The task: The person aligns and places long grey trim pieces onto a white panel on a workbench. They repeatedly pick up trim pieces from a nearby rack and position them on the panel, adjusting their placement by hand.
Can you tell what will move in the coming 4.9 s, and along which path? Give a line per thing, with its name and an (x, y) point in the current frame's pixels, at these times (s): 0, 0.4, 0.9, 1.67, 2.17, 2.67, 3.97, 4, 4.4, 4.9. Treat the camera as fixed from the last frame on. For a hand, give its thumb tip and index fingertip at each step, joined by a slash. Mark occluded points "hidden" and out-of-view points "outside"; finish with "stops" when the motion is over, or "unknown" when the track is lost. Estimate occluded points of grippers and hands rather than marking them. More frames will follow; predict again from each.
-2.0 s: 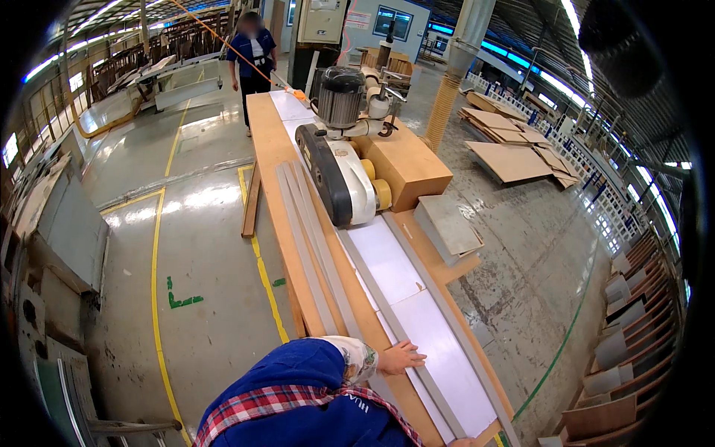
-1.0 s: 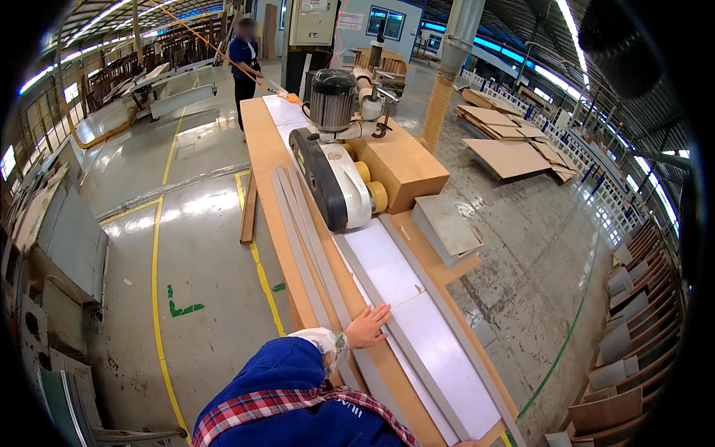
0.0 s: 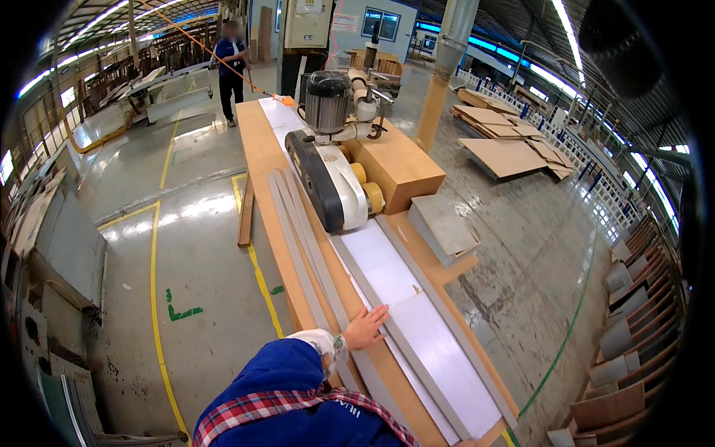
long grey trim strip: (407, 351) (405, 349) (404, 349) (407, 351) (417, 374) (417, 372) (401, 327) (399, 325) (395, 316) (405, 325)
left hand: (383, 335)/(386, 314) (381, 335)/(384, 314) (382, 335)/(384, 314) (383, 334)/(386, 314) (378, 336)/(382, 316) (379, 335)/(382, 315) (327, 291)/(322, 274) (321, 282)/(315, 265) (210, 137)/(199, 126) (274, 175)/(269, 165)
right hand: (479, 432)/(487, 444) (478, 436)/outside (479, 436)/outside (479, 439)/outside (478, 443)/outside (478, 444)/outside (472, 420)/(483, 430) (472, 419)/(483, 430) (468, 416)/(480, 424) (468, 416)/(479, 425)

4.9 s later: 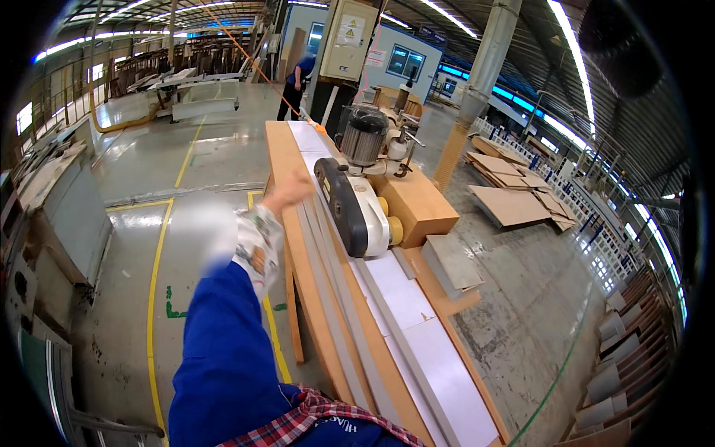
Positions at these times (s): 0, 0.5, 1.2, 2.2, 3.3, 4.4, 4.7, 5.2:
long grey trim strip: (408, 352) (401, 353) (407, 384) (423, 412) (437, 384) (453, 387) stops
long grey trim strip: (346, 302) (346, 302) (346, 302) (346, 302) (346, 302) (376, 391) (378, 398) outside
left hand: (314, 195)/(309, 185) (326, 218)/(323, 206) (388, 354)/(399, 336) (442, 391)/(452, 381) (453, 362)/(458, 344) (370, 391)/(380, 369) (363, 391)/(372, 371) (356, 373)/(366, 357)
right hand: (460, 442)/outside (462, 442)/outside outside outside outside/(496, 446) (381, 434)/(395, 425) (377, 438)/(393, 425) (378, 421)/(385, 418)

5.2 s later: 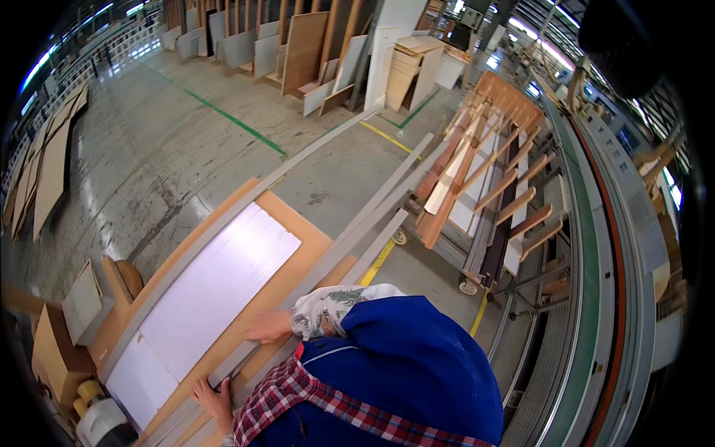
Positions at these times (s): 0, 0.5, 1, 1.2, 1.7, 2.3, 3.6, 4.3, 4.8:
long grey trim strip: (288, 302) (276, 305) (238, 333) (235, 321) (237, 329) (226, 343) (200, 368) (219, 337) (237, 319)
left hand: (226, 379)/(205, 377) (221, 377)/(200, 376) (212, 386)/(193, 383) (200, 379)/(180, 373) (208, 384)/(200, 383) (195, 393)/(195, 392) (206, 393)/(199, 386) (196, 391)/(177, 384) (207, 383)/(189, 376)
right hand: (262, 340)/(255, 336) (259, 336)/(249, 333) (252, 331)/(234, 326) (270, 294)/(253, 288) (286, 274)/(279, 267) (280, 282)/(269, 272) (271, 285)/(259, 279) (271, 267)/(271, 259) (270, 273)/(271, 265)

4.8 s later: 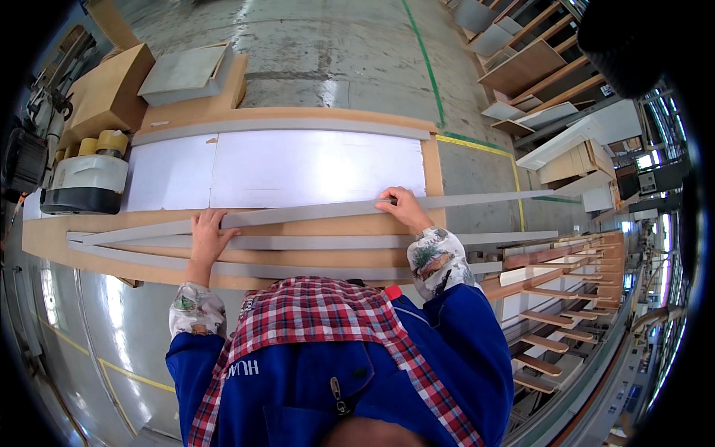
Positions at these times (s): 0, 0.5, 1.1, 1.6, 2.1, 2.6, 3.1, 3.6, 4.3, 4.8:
long grey trim strip: (318, 211) (316, 213) (311, 218) (313, 222) (315, 224) (321, 219) (330, 213) (318, 197) (326, 174) (336, 162)
left hand: (233, 232)/(224, 212) (234, 230)/(226, 217) (225, 230)/(222, 225) (217, 226)/(224, 219) (216, 227)/(222, 224) (224, 231)/(229, 224) (262, 227)/(242, 223) (249, 215)/(239, 194) (275, 177)/(269, 160) (288, 159)/(278, 143)
right hand: (377, 205)/(383, 200) (378, 212)/(383, 201) (378, 217)/(384, 211) (381, 224)/(386, 224) (380, 226)/(386, 226) (386, 215)/(394, 206) (433, 190)/(446, 201) (460, 183)/(457, 183) (484, 187)/(480, 189) (486, 183)/(480, 182)

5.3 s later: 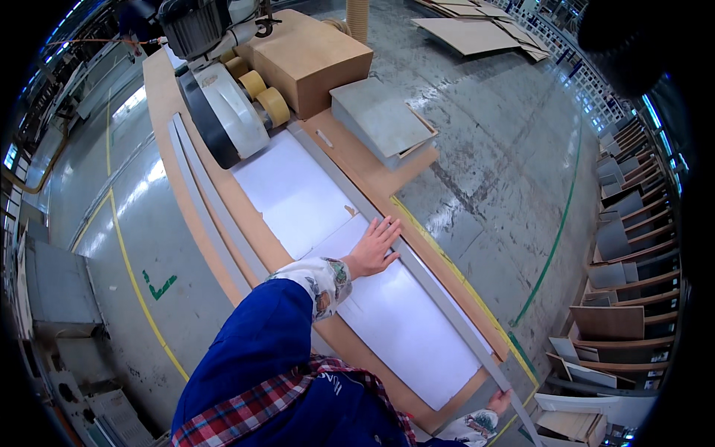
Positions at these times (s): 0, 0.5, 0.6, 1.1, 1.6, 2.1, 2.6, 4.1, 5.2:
long grey trim strip: (240, 244) (240, 244) (240, 244) (240, 244) (240, 244) (240, 244) (348, 377) (346, 347) (342, 329)
left hand: (399, 256)/(398, 231) (402, 251)/(395, 223) (401, 251)/(394, 223) (402, 254)/(394, 224) (405, 254)/(401, 225) (396, 280)/(395, 255) (327, 348)/(341, 327) (319, 288)/(323, 267) (323, 290)/(321, 263)
right hand: (511, 392)/(509, 385) (504, 373)/(500, 365) (501, 369)/(497, 361) (494, 352)/(491, 347) (478, 336)/(473, 333) (413, 334)/(409, 340) (351, 377)/(366, 368) (393, 365)/(402, 352) (472, 375)/(477, 396)

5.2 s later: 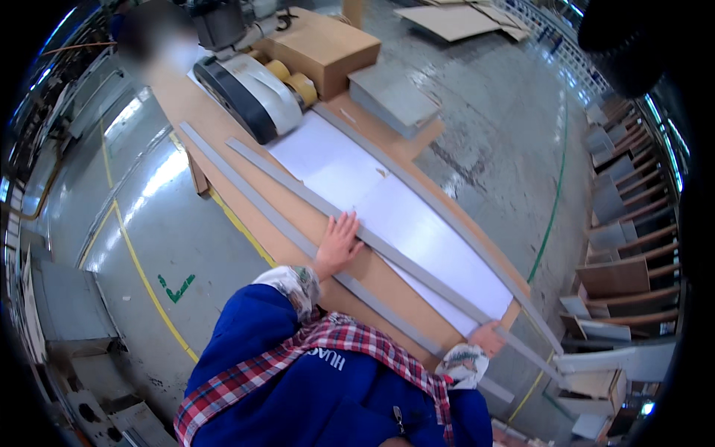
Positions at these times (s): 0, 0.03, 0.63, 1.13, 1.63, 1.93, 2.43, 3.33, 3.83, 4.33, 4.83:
long grey trim strip: (393, 256) (392, 254) (431, 273) (449, 288) (449, 288) (443, 284) (428, 278) (420, 272) (419, 272) stops
left hand: (359, 244)/(354, 219) (358, 244)/(354, 219) (348, 243)/(349, 218) (343, 241)/(347, 218) stops

